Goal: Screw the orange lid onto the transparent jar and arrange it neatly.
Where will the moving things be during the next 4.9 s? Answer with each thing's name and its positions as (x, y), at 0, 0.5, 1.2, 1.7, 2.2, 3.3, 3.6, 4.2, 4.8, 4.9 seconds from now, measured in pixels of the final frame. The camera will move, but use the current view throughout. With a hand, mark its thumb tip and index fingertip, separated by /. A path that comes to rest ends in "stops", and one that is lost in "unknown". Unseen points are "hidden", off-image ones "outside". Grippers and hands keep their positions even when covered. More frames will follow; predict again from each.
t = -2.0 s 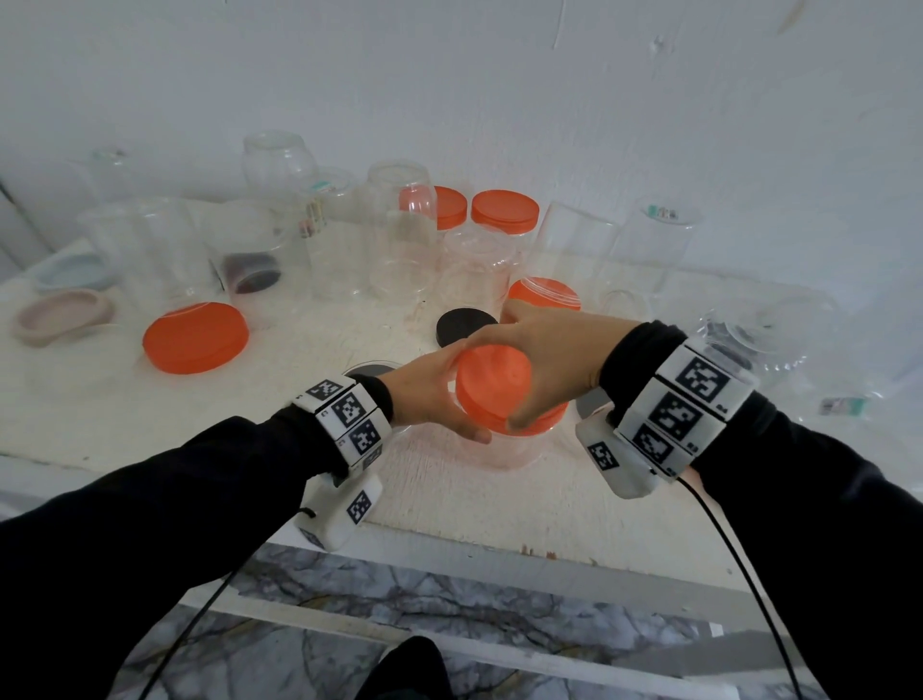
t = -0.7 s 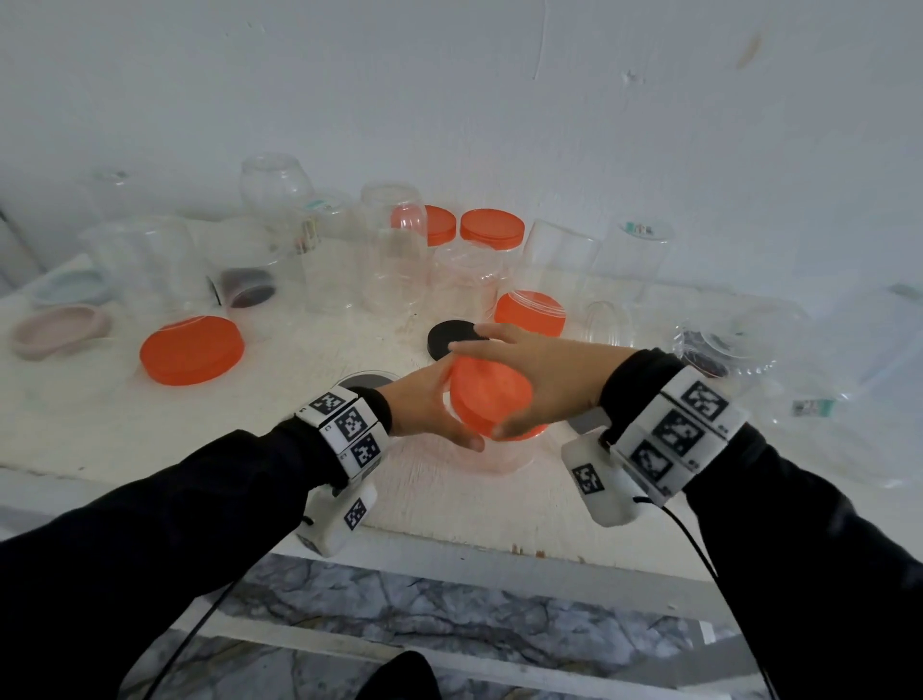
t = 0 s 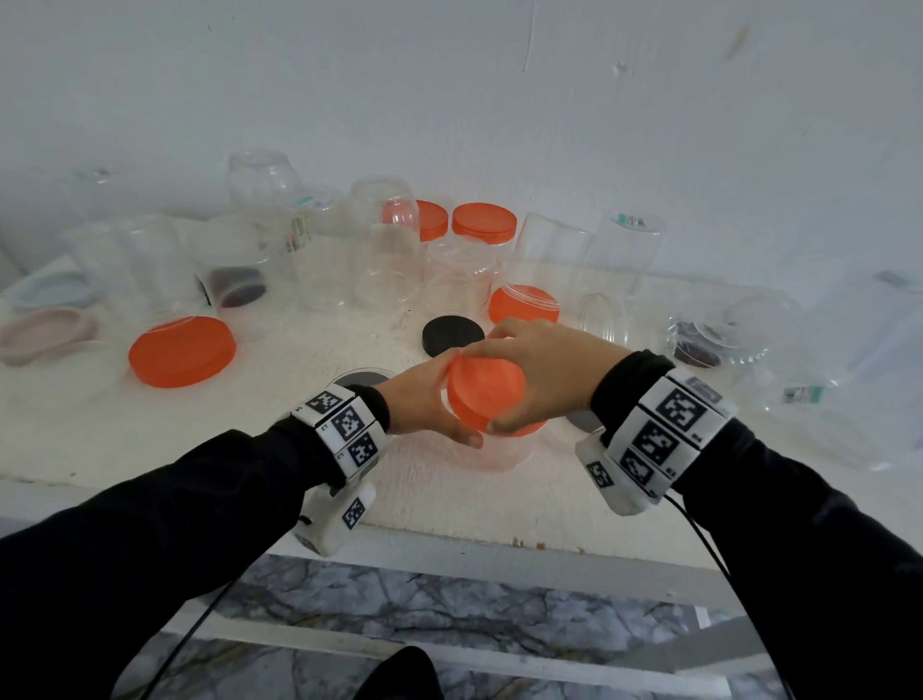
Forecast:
orange lid: (492, 393) (492, 392) (541, 247) (571, 133) (564, 152) (545, 187) (547, 197) (538, 224) stops
short transparent jar: (490, 440) (491, 440) (505, 281) (539, 157) (548, 180) (539, 219) (541, 228) (536, 253) stops
left hand: (482, 443)/(486, 360) (483, 445)/(489, 364) (455, 260)/(450, 219) (419, 201)/(403, 184) (413, 202)/(406, 195) stops
right hand: (481, 427)/(457, 349) (465, 420)/(466, 350) (515, 266)/(535, 190) (542, 138)/(590, 78) (534, 146)/(578, 112) (514, 191)/(538, 160) (521, 202)/(537, 167) (530, 213)/(519, 213) (519, 125)/(516, 124) (522, 108)/(516, 102)

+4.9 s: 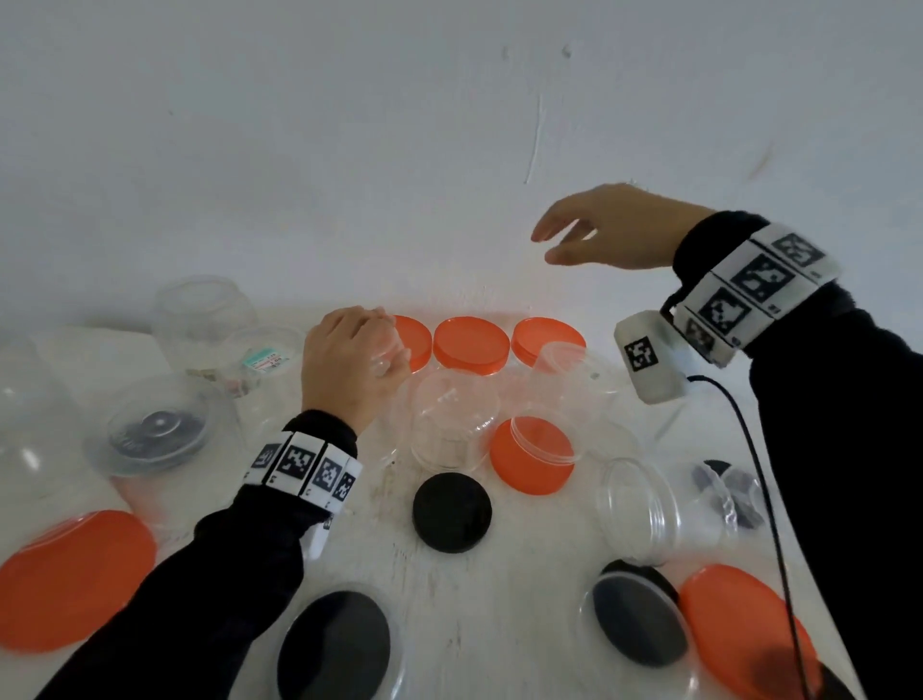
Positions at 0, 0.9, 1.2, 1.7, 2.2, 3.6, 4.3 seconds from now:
orange lid: (747, 635) (747, 635) (747, 635) (747, 635) (704, 610) (357, 534) (455, 535)
short transparent jar: (649, 508) (649, 508) (650, 502) (754, 400) (831, 451) (512, 554) (506, 594)
left hand: (400, 352)/(390, 342) (403, 346)/(389, 319) (404, 346)/(396, 317) (696, 635)/(686, 580) outside/(765, 587) (411, 651)/(367, 512) (495, 658)/(472, 525)
right hand: (542, 254)/(531, 241) (667, 580)/(639, 447) (658, 551)/(640, 437) (757, 487)/(817, 370) (852, 536)/(896, 415) (515, 635)/(539, 519) (515, 689)/(526, 552)

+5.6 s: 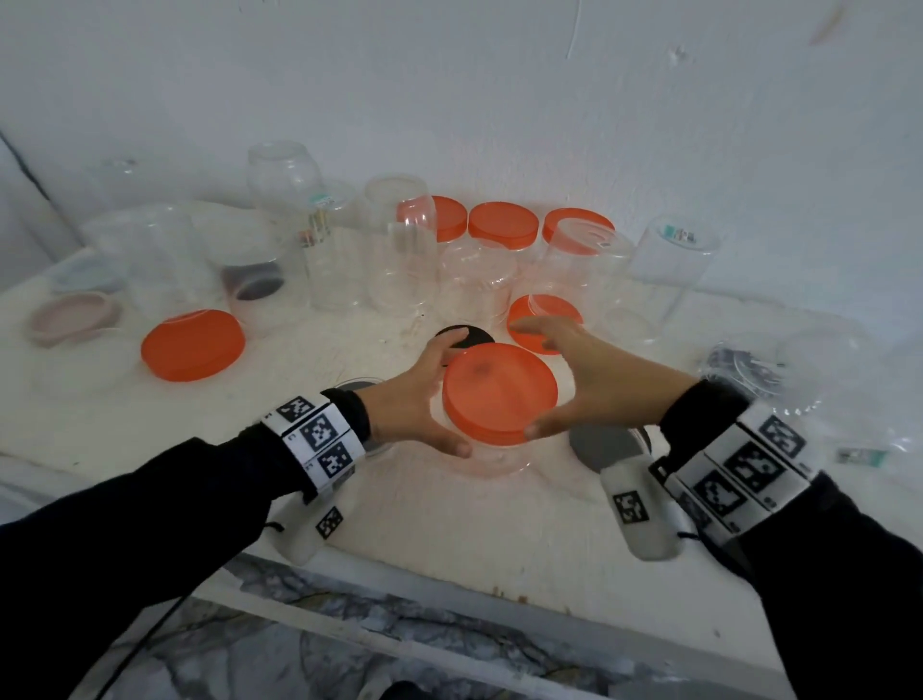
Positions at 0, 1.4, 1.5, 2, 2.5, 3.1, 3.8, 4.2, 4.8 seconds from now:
left hand: (484, 461)/(473, 335) (474, 452)/(492, 367) (478, 452)/(494, 367) (480, 456)/(493, 369) (469, 453)/(486, 372) stops
right hand: (514, 435)/(505, 320) (528, 444)/(437, 377) (522, 447)/(436, 371) (512, 450)/(435, 370) (465, 440)/(465, 349) (498, 459)/(444, 371) (471, 449)/(458, 346) (482, 450)/(445, 378) (466, 447)/(454, 348)

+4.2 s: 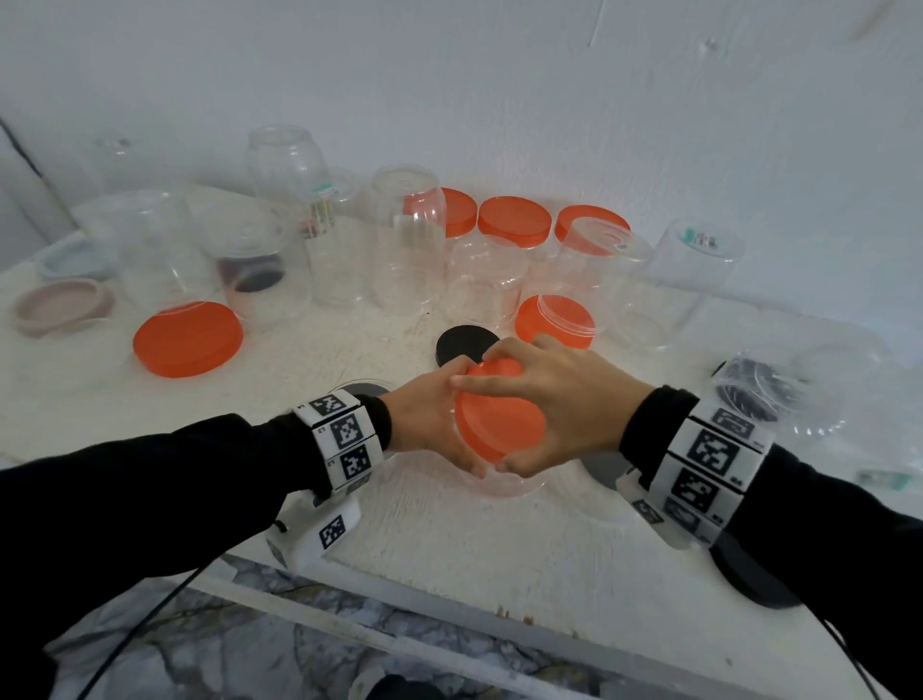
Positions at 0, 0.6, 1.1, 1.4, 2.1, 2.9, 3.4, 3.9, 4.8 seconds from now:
orange lid: (502, 411) (502, 408) (502, 419) (499, 415) (570, 336) (851, 253) (783, 270) (748, 279) (718, 261)
short transparent jar: (502, 465) (503, 467) (503, 474) (501, 473) (545, 365) (806, 284) (763, 304) (734, 312) (705, 298)
left hand: (495, 473)/(492, 390) (490, 471)/(494, 385) (497, 482)/(491, 397) (490, 476)/(494, 391) (502, 348)/(502, 301) (520, 284)/(524, 252) (517, 289)/(523, 253) (513, 291)/(520, 252) (510, 293)/(519, 256)
right hand: (492, 466)/(453, 385) (474, 461)/(463, 355) (493, 484)/(458, 387) (486, 474)/(455, 371) (535, 386)/(571, 273) (806, 287)/(871, 194) (763, 306)/(779, 236) (751, 313)/(752, 253) (759, 294)/(725, 254)

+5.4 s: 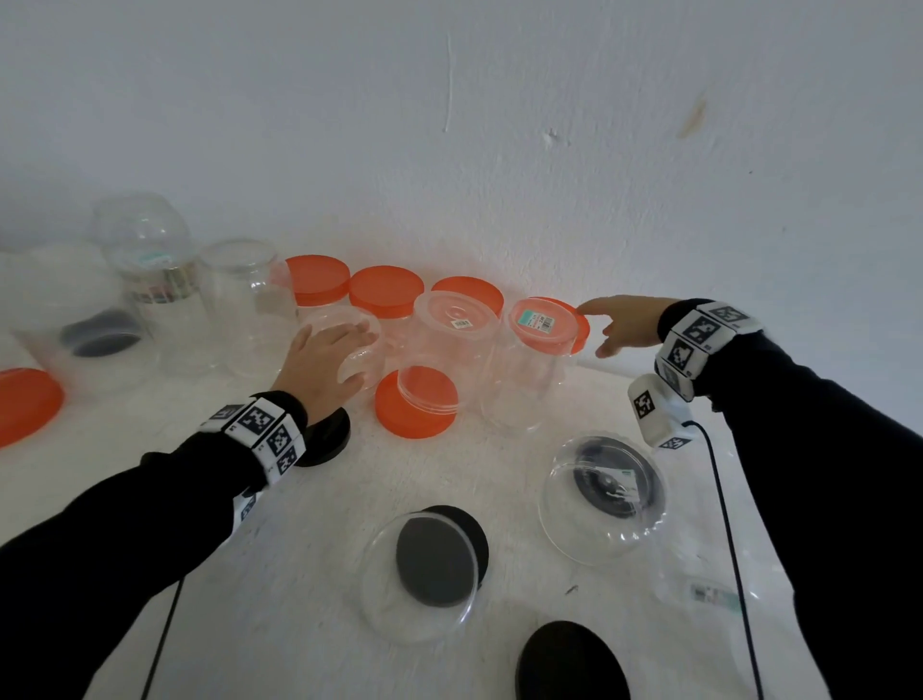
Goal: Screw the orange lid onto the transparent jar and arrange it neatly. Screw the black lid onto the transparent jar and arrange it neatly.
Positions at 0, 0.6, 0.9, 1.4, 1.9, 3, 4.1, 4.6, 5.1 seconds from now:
black lid: (441, 556) (441, 556) (441, 556) (441, 556) (441, 556) (446, 564) (397, 411) (311, 400) (366, 407)
round transparent container: (418, 577) (418, 577) (418, 577) (407, 578) (318, 522) hidden (245, 556) stops
round transparent container with label: (601, 497) (601, 497) (601, 497) (556, 490) (486, 474) (445, 520) stops
tall transparent jar: hidden (697, 484) (697, 484) (697, 484) (697, 484) (697, 484) (568, 434) (422, 472) (426, 497)
left hand: (360, 370)/(373, 327) (369, 362)/(377, 329) (444, 525)/(468, 475) (389, 633)/(477, 531) (303, 579)/(375, 480) (417, 614)/(502, 551) (380, 468)/(425, 366) (289, 439)/(319, 358) (348, 456)/(385, 379)
right hand: (597, 352)/(578, 309) (618, 388)/(618, 336) (574, 541)/(601, 423) (533, 514)/(568, 413) (478, 489)/(514, 400) (637, 530)/(695, 468) (506, 498)/(605, 412) (381, 552)/(457, 455) (389, 553)/(457, 468)

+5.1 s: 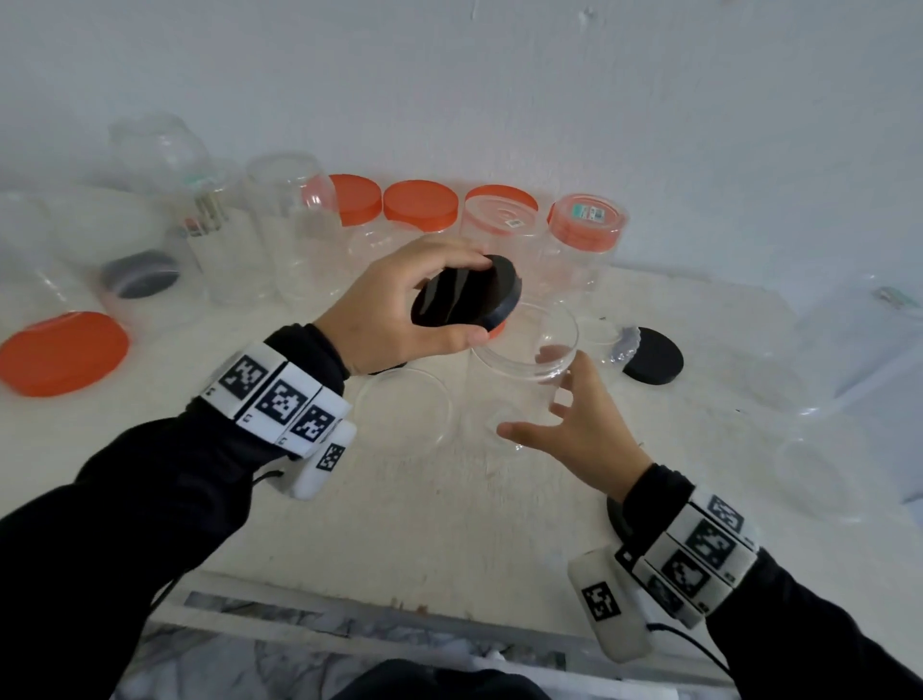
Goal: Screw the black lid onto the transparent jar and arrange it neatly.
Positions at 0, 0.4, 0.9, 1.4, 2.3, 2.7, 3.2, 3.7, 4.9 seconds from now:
black lid: (467, 294) (531, 317) (539, 323) (535, 322) (531, 328) stops
tall transparent jar: (519, 375) (515, 388) (517, 390) (514, 391) (510, 392) stops
left hand: (482, 325)/(488, 262) (548, 350)/(561, 290) (554, 359)/(570, 300) (536, 392)/(511, 281) (535, 384)/(529, 295) (537, 386)/(525, 307) (542, 386)/(523, 303) (540, 388)/(521, 305) (546, 388)/(516, 301)
right hand: (497, 423)/(538, 351) (505, 419)/(546, 352) (505, 420)/(545, 347) (535, 374)/(508, 264) (555, 373)/(460, 312) (495, 363)/(504, 298) (504, 367)/(487, 303) (496, 368)/(481, 306) (512, 375)/(474, 297)

